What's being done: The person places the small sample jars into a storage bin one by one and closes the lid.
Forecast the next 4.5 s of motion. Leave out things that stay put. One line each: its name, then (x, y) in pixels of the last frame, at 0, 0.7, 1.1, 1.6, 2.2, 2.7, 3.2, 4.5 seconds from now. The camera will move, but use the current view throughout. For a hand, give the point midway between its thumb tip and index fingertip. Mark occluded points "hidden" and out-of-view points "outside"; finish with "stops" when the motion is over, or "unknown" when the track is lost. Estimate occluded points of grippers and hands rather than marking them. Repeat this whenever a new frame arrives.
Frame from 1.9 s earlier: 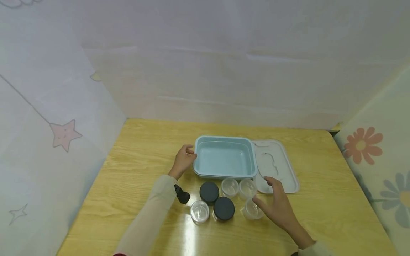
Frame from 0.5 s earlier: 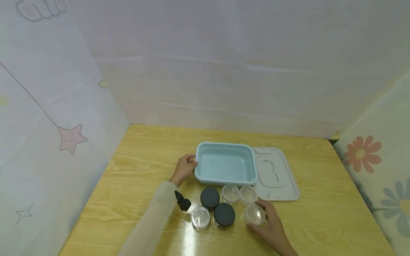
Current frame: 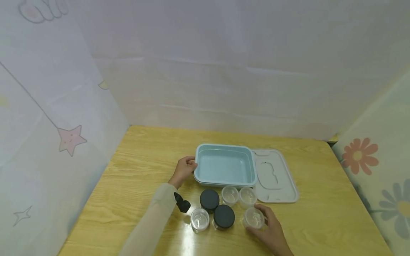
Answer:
small clear plastic jar: (254, 218) (254, 215) (257, 205) (258, 191) (251, 174) (243, 165) (231, 159) (207, 158)
right hand: (255, 218) (256, 214) (258, 205) (259, 189) (252, 173) (243, 165) (232, 158) (209, 158)

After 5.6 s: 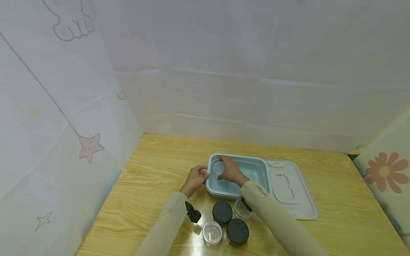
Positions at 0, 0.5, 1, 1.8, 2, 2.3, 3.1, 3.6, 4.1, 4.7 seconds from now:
right hand: (222, 169) (231, 169) (237, 172) (249, 181) (252, 185) (257, 190) (268, 203) (270, 208) (269, 210) (265, 215)

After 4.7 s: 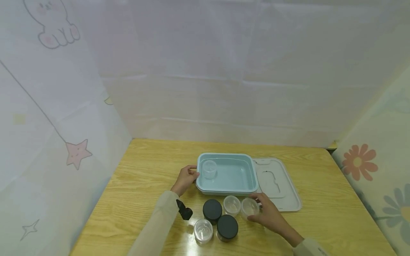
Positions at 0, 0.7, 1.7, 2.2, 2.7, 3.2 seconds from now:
small clear plastic jar: (249, 208) (249, 210) (249, 211) (249, 211) (254, 204) (254, 196)
right hand: (253, 209) (249, 211) (248, 212) (249, 211) (253, 203) (253, 193)

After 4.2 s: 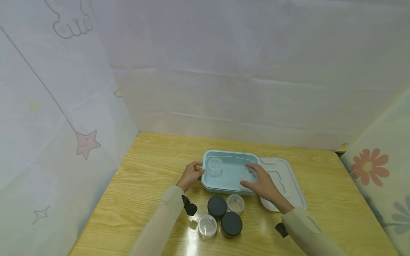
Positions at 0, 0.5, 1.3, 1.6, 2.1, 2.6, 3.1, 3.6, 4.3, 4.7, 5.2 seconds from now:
small clear plastic jar: (248, 176) (239, 175) (223, 176) (220, 175) (215, 175) stops
right hand: (248, 174) (239, 173) (226, 175) (222, 175) (216, 176) (215, 176) (217, 175) (222, 175) (224, 176) (231, 176) (237, 182)

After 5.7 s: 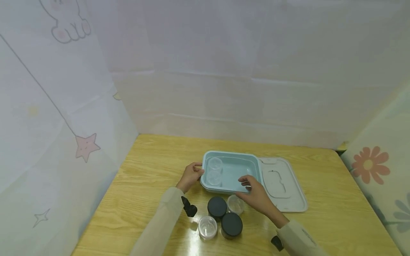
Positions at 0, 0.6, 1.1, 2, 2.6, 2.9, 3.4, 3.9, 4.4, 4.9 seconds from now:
black jar with black lid: (231, 225) (231, 225) (231, 225) (232, 225) (229, 229) (229, 230) (229, 231) (233, 226) (238, 217) (241, 205)
right hand: (241, 188) (243, 202) (240, 213) (234, 224) (231, 232) (231, 232) (230, 233) (235, 228) (239, 217) (242, 204)

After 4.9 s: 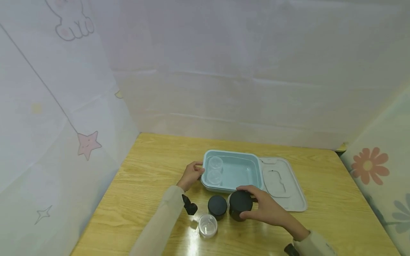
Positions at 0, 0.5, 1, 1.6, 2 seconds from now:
black jar with black lid: (241, 204) (245, 188) (246, 175) (239, 171) (235, 169)
right hand: (242, 203) (247, 185) (250, 172) (243, 167) (238, 165)

